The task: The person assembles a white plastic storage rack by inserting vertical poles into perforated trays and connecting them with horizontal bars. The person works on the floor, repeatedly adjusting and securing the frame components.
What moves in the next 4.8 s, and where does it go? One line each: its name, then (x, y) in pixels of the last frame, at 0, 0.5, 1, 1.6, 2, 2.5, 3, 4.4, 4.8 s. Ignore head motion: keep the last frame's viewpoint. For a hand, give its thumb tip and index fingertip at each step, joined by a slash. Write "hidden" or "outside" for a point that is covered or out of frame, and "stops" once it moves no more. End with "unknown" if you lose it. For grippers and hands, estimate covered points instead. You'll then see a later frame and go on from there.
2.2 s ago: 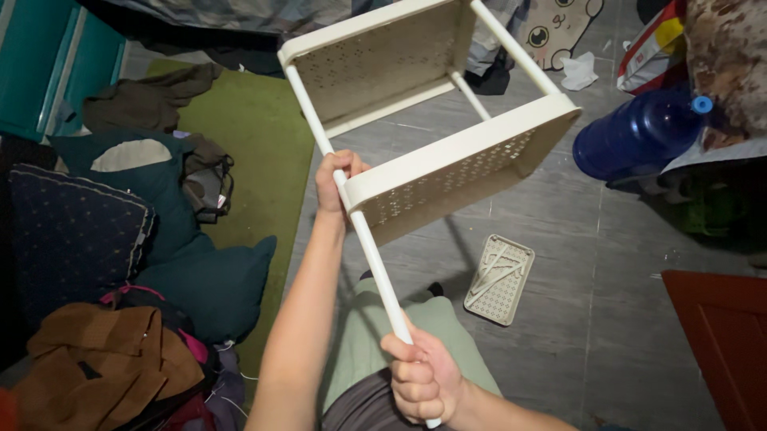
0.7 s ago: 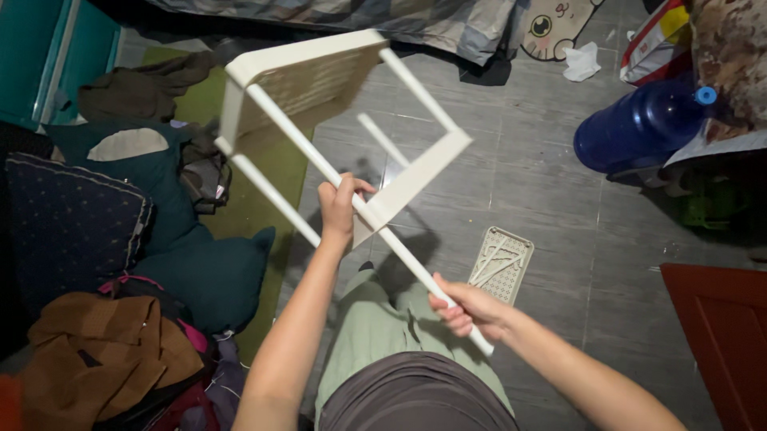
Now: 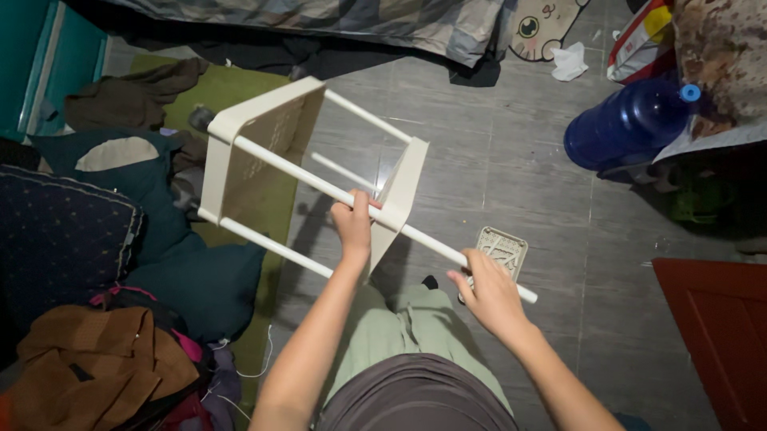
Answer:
white plastic two-tier rack: (318, 186) (324, 182) (337, 162) (340, 176) (332, 193) (323, 199) (331, 185) (408, 205) (406, 233)
white plastic pole: (469, 263) (463, 275) (429, 286) (451, 275) (485, 273) (484, 267) (435, 277) (463, 303) (473, 294)
left hand: (363, 195)/(376, 207) (366, 198)/(374, 212) (369, 200)/(372, 216) (392, 200)/(393, 205) (395, 200)/(392, 201) (396, 203)/(392, 204) (388, 214)/(383, 218) (390, 264)/(388, 238) (397, 267)/(396, 249)
right hand: (449, 272)/(463, 259) (440, 270)/(459, 279) (425, 290)/(435, 312) (441, 291)/(450, 273) (433, 253)/(440, 240) (430, 245)/(440, 242) (422, 253)/(428, 278) (433, 231)/(442, 254) (442, 231)/(444, 250)

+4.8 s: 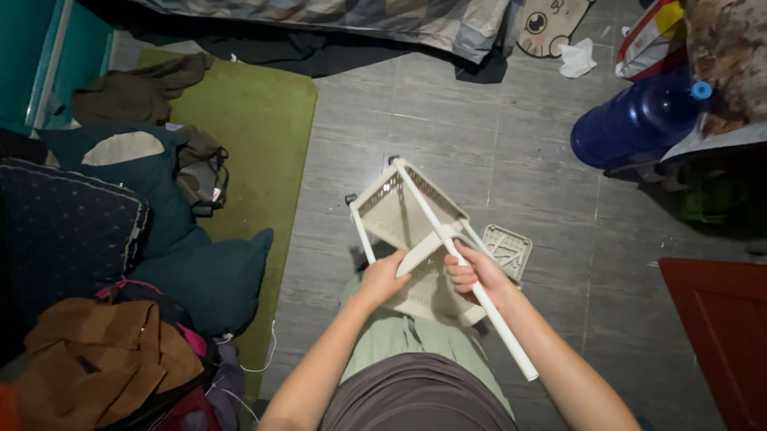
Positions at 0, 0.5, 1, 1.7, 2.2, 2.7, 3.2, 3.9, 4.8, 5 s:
white plastic two-tier rack: (419, 242) (403, 260) (401, 270) (420, 248) (432, 235) (420, 235) (406, 217) (396, 206) (369, 196) (369, 196)
white plastic pole: (489, 308) (474, 278) (458, 273) (440, 244) (430, 240) (399, 227) (384, 192) (364, 165) (325, 147) (325, 147)
left hand: (409, 275)/(408, 256) (401, 285)/(393, 270) (392, 292)/(385, 277) (366, 287)/(361, 286) (344, 289)/(341, 292) (326, 288)/(328, 291) (303, 298)/(307, 298) (299, 284)/(301, 286) (355, 252)/(352, 234) (367, 258)/(369, 233)
right hand: (457, 241)/(459, 261) (478, 274)/(464, 273) (476, 286)/(474, 293) (450, 249)/(449, 258) (436, 242)/(434, 250) (409, 222)/(406, 234) (388, 186)/(387, 198) (367, 163)/(368, 171) (434, 266)/(441, 262) (440, 275)/(448, 269)

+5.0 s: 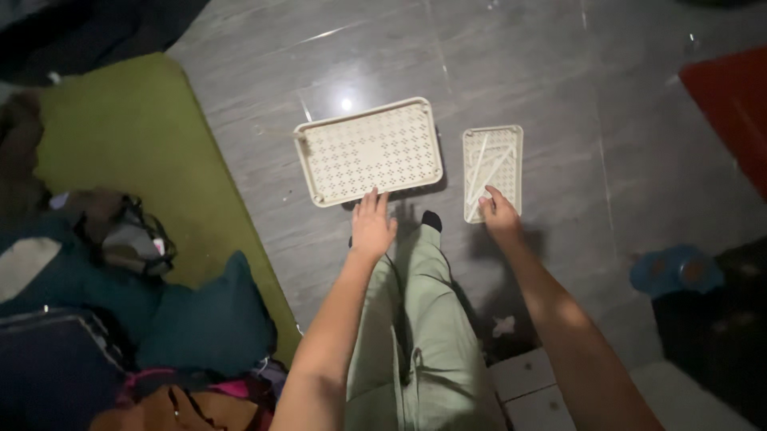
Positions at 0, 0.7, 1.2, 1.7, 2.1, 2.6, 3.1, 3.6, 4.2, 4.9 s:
white plastic two-tier rack: (369, 152) (369, 152) (369, 152) (369, 152) (369, 152) (369, 152) (369, 152) (369, 152) (369, 152) (354, 128)
white plastic pole: (478, 165) (478, 165) (478, 165) (478, 165) (487, 160) (486, 168) (486, 167) (348, 192) (301, 181) (292, 172)
left hand: (394, 221)/(383, 192) (444, 215)/(456, 190) (453, 193)/(470, 174) (463, 193)/(476, 171) (471, 198)/(480, 173) (477, 183)/(476, 157) (474, 163)/(475, 160) (340, 197)/(343, 192) (325, 184)/(334, 181) (325, 164)/(330, 157)
right hand: (483, 200)/(489, 188) (484, 216)/(497, 204) (481, 209)/(497, 202) (469, 196)/(477, 190) (466, 198)/(477, 188) (469, 198)/(474, 194) (468, 205)/(472, 200) (380, 218)/(375, 200) (337, 194)/(324, 177) (309, 172)/(313, 171)

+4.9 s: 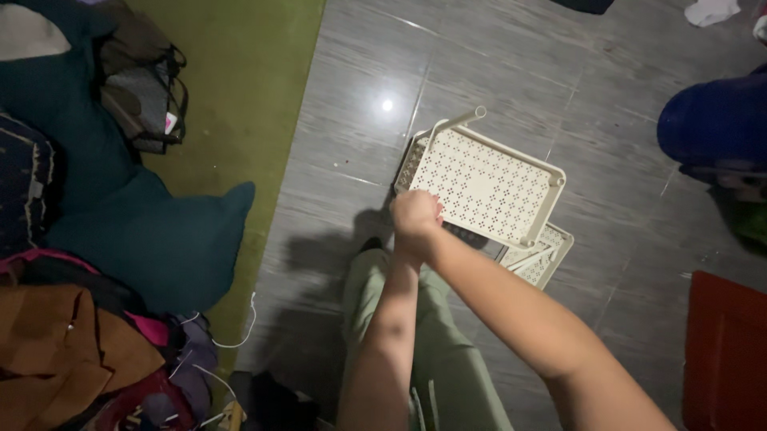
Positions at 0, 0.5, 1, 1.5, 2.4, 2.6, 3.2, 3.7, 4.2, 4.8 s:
white plastic two-tier rack: (479, 186) (471, 182) (495, 181) (405, 210) (393, 175) (394, 183) (371, 236) (371, 201) (371, 220) (378, 221)
white plastic pole: (412, 208) (415, 205) (471, 214) (496, 279) (535, 344) (537, 335) (614, 375) (546, 359) (613, 388) (580, 377)
left hand: (428, 206)/(433, 201) (397, 205)/(412, 198) (391, 221)/(398, 218) (364, 206)/(384, 205) (371, 217)/(392, 232) (373, 225)/(391, 244) (375, 244)/(389, 267) (383, 245)/(388, 268) (392, 231)/(402, 251) (394, 236)/(401, 254)
right hand: (423, 213)/(424, 212) (415, 218)/(415, 216) (483, 228)/(481, 224) (522, 298)/(519, 277) (530, 315)/(530, 338) (543, 321)/(535, 328) (559, 335)/(579, 324) (524, 323)/(535, 343) (546, 340)/(551, 323) (518, 329)/(523, 326)

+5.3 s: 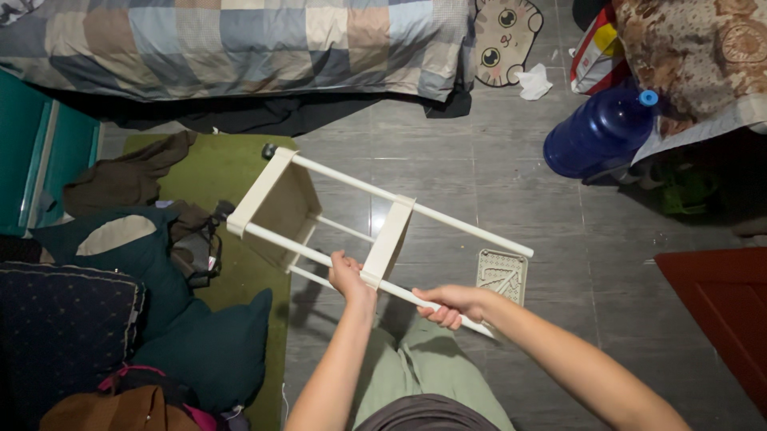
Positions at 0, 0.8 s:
white plastic two-tier rack: (326, 225) (314, 203)
white plastic pole: (436, 309) (447, 265)
left hand: (339, 252)/(344, 267) (329, 225)/(334, 239)
right hand: (412, 290)/(433, 310) (439, 271)/(457, 270)

